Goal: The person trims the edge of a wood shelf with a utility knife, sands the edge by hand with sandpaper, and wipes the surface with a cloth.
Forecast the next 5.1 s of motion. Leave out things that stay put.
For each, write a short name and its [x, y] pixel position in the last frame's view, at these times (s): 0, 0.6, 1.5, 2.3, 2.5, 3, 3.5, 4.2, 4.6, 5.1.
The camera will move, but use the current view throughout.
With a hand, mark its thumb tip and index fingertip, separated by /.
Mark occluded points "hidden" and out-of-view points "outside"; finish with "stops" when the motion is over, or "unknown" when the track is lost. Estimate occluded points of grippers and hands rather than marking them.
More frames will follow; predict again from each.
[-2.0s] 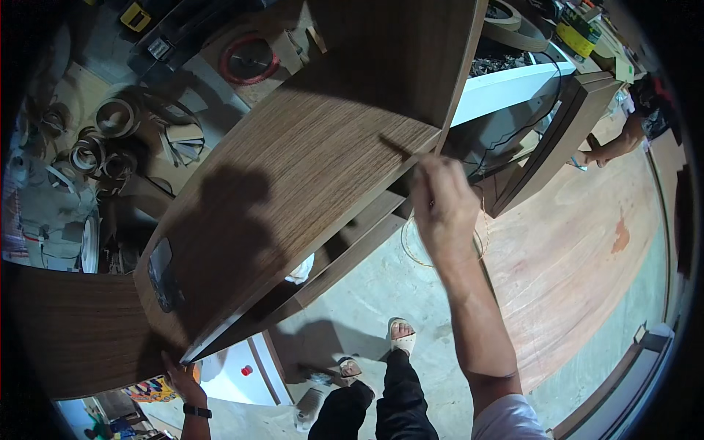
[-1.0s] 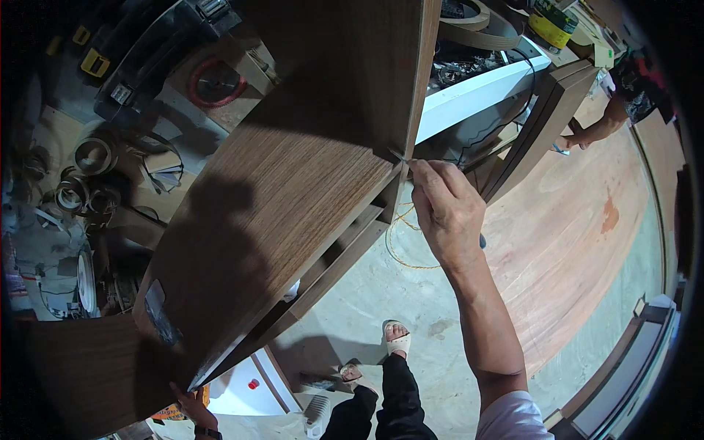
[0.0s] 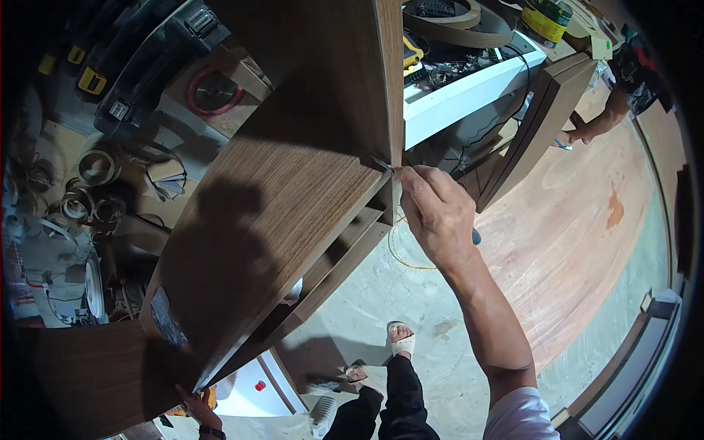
blue and red utility knife: [396, 174] [384, 186] [351, 231] [401, 174] [398, 169] [276, 296] [270, 341] [232, 379] [283, 303] [226, 379]
left hand: [187, 388]/[176, 382] [188, 390]/[177, 384] [182, 388]/[186, 382] [198, 389]/[177, 378] [195, 387]/[177, 379] [179, 386]/[187, 382] [158, 389]/[153, 377] [139, 397]/[121, 402] stops
right hand: [407, 193]/[405, 172] [395, 209]/[392, 191] [355, 248]/[348, 230] [407, 190]/[404, 176] [406, 188]/[403, 173] [287, 311]/[279, 301] [275, 348]/[265, 344] [243, 381]/[228, 375] [294, 315]/[278, 301] [242, 384]/[223, 378]

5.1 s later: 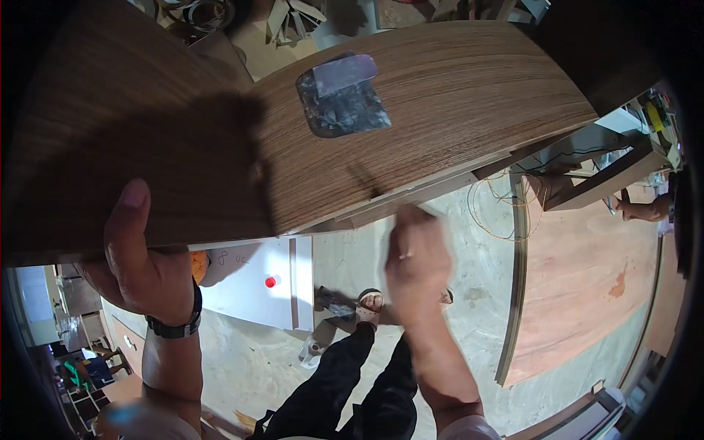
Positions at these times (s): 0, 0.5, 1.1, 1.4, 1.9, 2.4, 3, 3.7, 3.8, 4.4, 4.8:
blue and red utility knife: [396, 211] [344, 230] [450, 185] [340, 232] [389, 214] [356, 225] [354, 219] [336, 241] [372, 220] [427, 299] [446, 351]
left hand: [180, 196]/[136, 182] [184, 197]/[144, 183] [184, 194]/[137, 181] [167, 192]/[136, 184] [177, 177]/[149, 168] [148, 169]/[153, 163] [164, 173]/[151, 167] [180, 177]/[162, 169] [181, 178]/[159, 169] [330, 312]/[296, 273] [500, 259]/[522, 219]
right hand: [415, 228]/[407, 205] [370, 249]/[360, 224] [444, 203]/[450, 179] [355, 253]/[351, 230] [378, 218]/[381, 194] [350, 235]/[349, 213] [341, 235]/[339, 215] [341, 253]/[332, 222] [363, 237]/[361, 206] [429, 272]/[429, 281] [443, 316]/[443, 322]

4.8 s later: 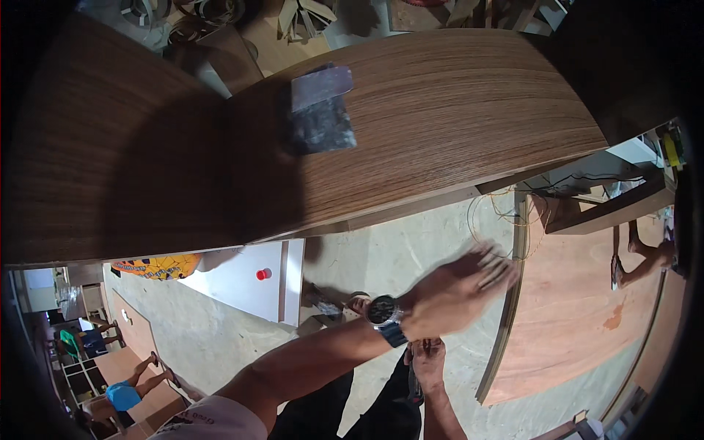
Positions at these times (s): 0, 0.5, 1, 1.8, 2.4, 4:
blue and red utility knife: [414, 368] [487, 354] [507, 356] [514, 348] [445, 359] [335, 376]
left hand: [469, 291]/[497, 254] [461, 186]/[476, 128] [593, 238]/[609, 214] [427, 199]/[433, 175] [269, 282]/[214, 262] unknown
right hand: [416, 334]/[416, 340] [492, 327]/[487, 332] [513, 330]/[509, 336] [519, 321]/[515, 327] [447, 333]/[445, 334] [336, 342]/[338, 331]

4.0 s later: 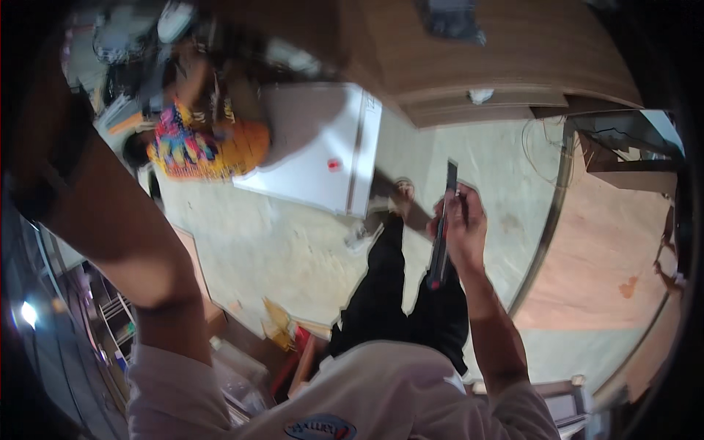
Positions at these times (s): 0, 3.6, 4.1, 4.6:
blue and red utility knife: [443, 229] [393, 119] [394, 121] [376, 136]
right hand: [450, 193]/[448, 186] [384, 113]/[387, 104] [387, 111]/[392, 105] [387, 106]/[390, 100]

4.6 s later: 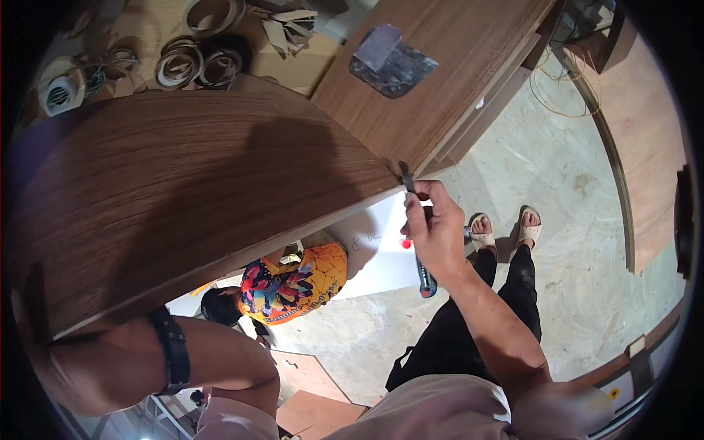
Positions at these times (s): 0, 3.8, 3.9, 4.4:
blue and red utility knife: [418, 231] outside outside hidden

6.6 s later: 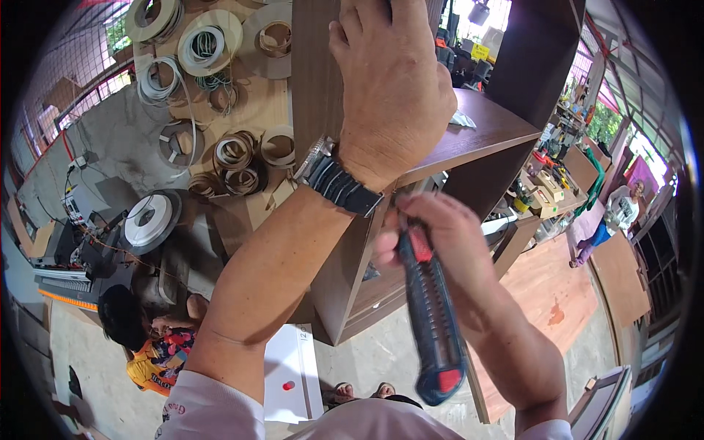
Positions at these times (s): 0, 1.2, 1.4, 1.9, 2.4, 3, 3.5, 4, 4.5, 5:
blue and red utility knife: [427, 297] [417, 340] [406, 335] [397, 339] [385, 353] [380, 357] [365, 342] [354, 349] [352, 345] [354, 340]
left hand: [420, 54]/outside [367, 190]/[402, 112] [350, 226]/[322, 164] [345, 267]/[314, 223] [340, 299]/[323, 278] [344, 315]/[334, 306] [342, 285]/[318, 260] [335, 204]/[314, 181] [327, 179]/[290, 160] [309, 169]/[287, 161]
right hand: [409, 201]/[401, 211] [407, 303]/[404, 303] [396, 299]/[393, 301] [389, 306]/[386, 307] [381, 323]/[379, 325] [379, 331]/[377, 333] [362, 321]/[358, 321] [348, 323]/[345, 324] stops

